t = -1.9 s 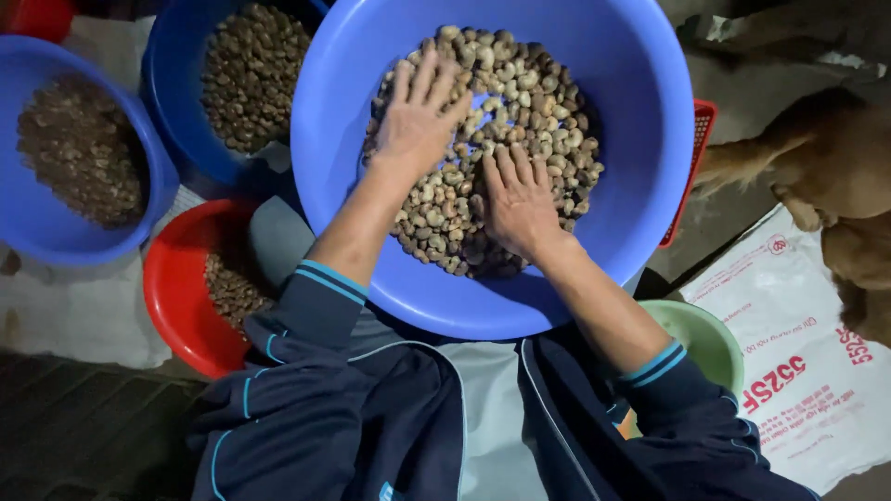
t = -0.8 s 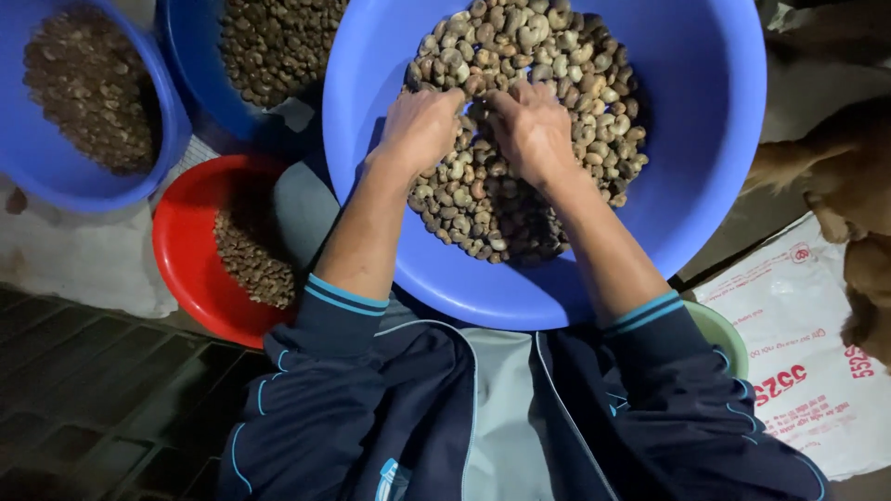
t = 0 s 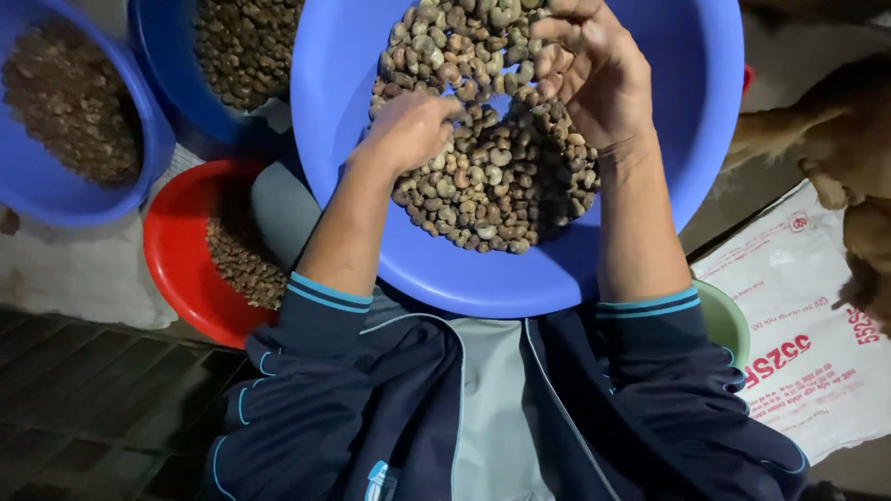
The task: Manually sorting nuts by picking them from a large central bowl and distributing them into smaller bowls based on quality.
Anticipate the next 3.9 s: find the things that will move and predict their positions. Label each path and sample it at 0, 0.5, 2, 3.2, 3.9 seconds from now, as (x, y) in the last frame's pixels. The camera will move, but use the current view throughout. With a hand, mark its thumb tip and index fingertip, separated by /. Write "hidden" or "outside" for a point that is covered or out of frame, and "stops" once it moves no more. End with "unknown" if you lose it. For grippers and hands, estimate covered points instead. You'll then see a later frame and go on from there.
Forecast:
left hand: (445, 129)/(459, 115) (465, 116)/(474, 100) (472, 122)/(495, 108) (448, 98)/(448, 101) (465, 131)/(459, 107)
right hand: (590, 29)/(559, 4) (549, 62)/(550, 73) (555, 79)/(561, 82) (575, 49)/(552, 50) (569, 50)/(555, 55)

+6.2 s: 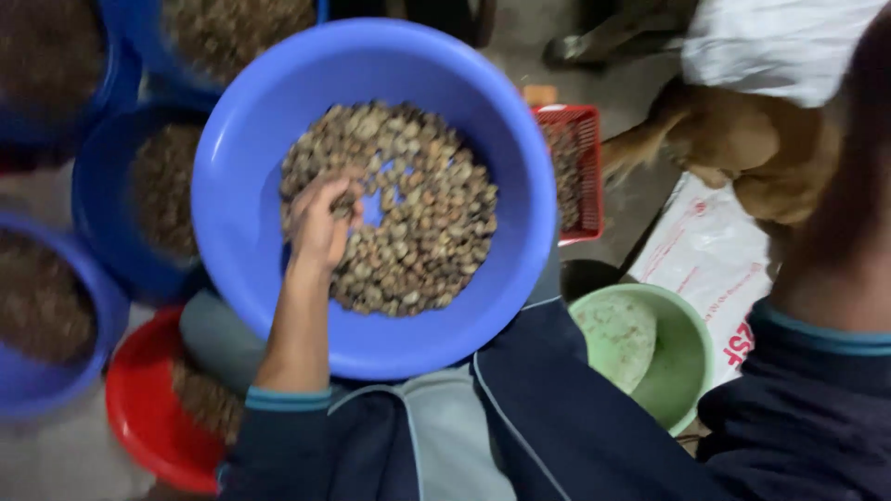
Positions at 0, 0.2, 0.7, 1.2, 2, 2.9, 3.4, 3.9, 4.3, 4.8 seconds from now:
handful of cashew nuts: (343, 205) (340, 197) (336, 193) (338, 194) (318, 201) hidden hidden hidden (369, 188) (471, 180)
left hand: (339, 180)/(353, 176) (337, 180)/(345, 173) (329, 164)/(338, 169) (337, 172)/(342, 158) (311, 171)/(324, 167) (357, 158)/(350, 134) (358, 152)/(356, 137) (312, 172)/(308, 156) (356, 187)/(359, 169) (365, 174)/(378, 167)

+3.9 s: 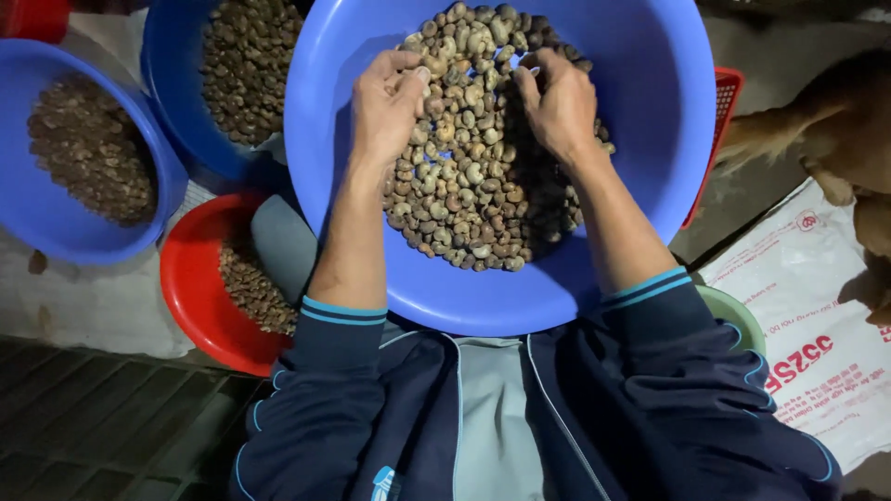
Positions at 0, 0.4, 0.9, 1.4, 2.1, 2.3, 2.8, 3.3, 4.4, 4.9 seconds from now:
handful of cashew nuts: hidden (481, 110) (609, 128) (787, 153) (716, 196) hidden hidden hidden hidden hidden
left hand: (422, 77)/(421, 57) (467, 107)/(474, 85) (497, 90)/(511, 86) (523, 133)/(533, 113) (489, 141)/(493, 99) (492, 121)/(501, 103) (543, 131)/(547, 123) (458, 76)/(467, 78) (439, 95)/(433, 89) (434, 151)/(428, 116)
right hand: (530, 73)/(528, 68) (494, 79)/(479, 95) (493, 77)/(469, 95) (830, 108)/(791, 106) (735, 186)/(727, 179) (753, 184)/(737, 176) (782, 171)/(779, 157) (573, 137)/(567, 118) (499, 99)/(503, 110) (509, 123)/(513, 112)

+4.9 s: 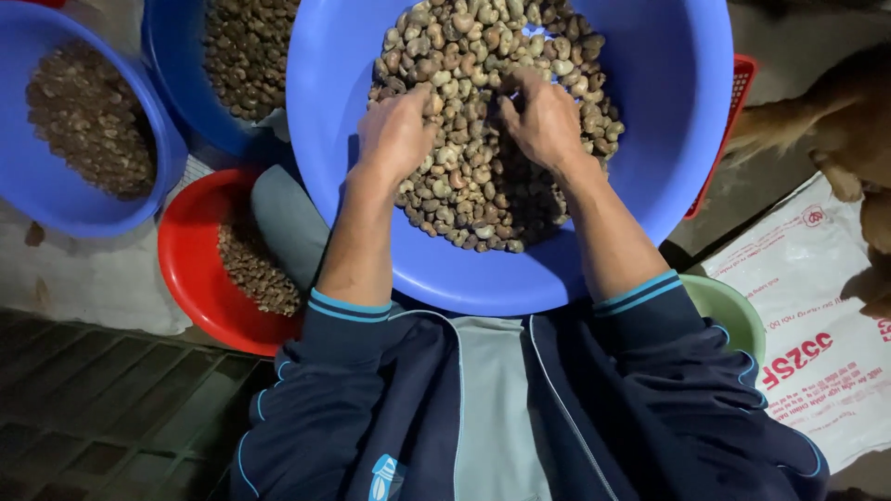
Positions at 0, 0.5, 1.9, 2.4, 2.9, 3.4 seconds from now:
small bunch of dark cashew nuts: hidden (507, 89) (591, 72) (577, 72) (564, 72) (545, 101)
left hand: (432, 133)/(426, 96) (435, 104)/(434, 95) (479, 78)/(473, 68) (444, 56)/(450, 25) (465, 75)/(462, 71) (480, 82)/(466, 73)
right hand: (509, 105)/(514, 94) (482, 90)/(493, 85) (598, 41)/(594, 34) (505, 80)/(506, 66) (562, 36)/(547, 42) (569, 53)/(539, 75)

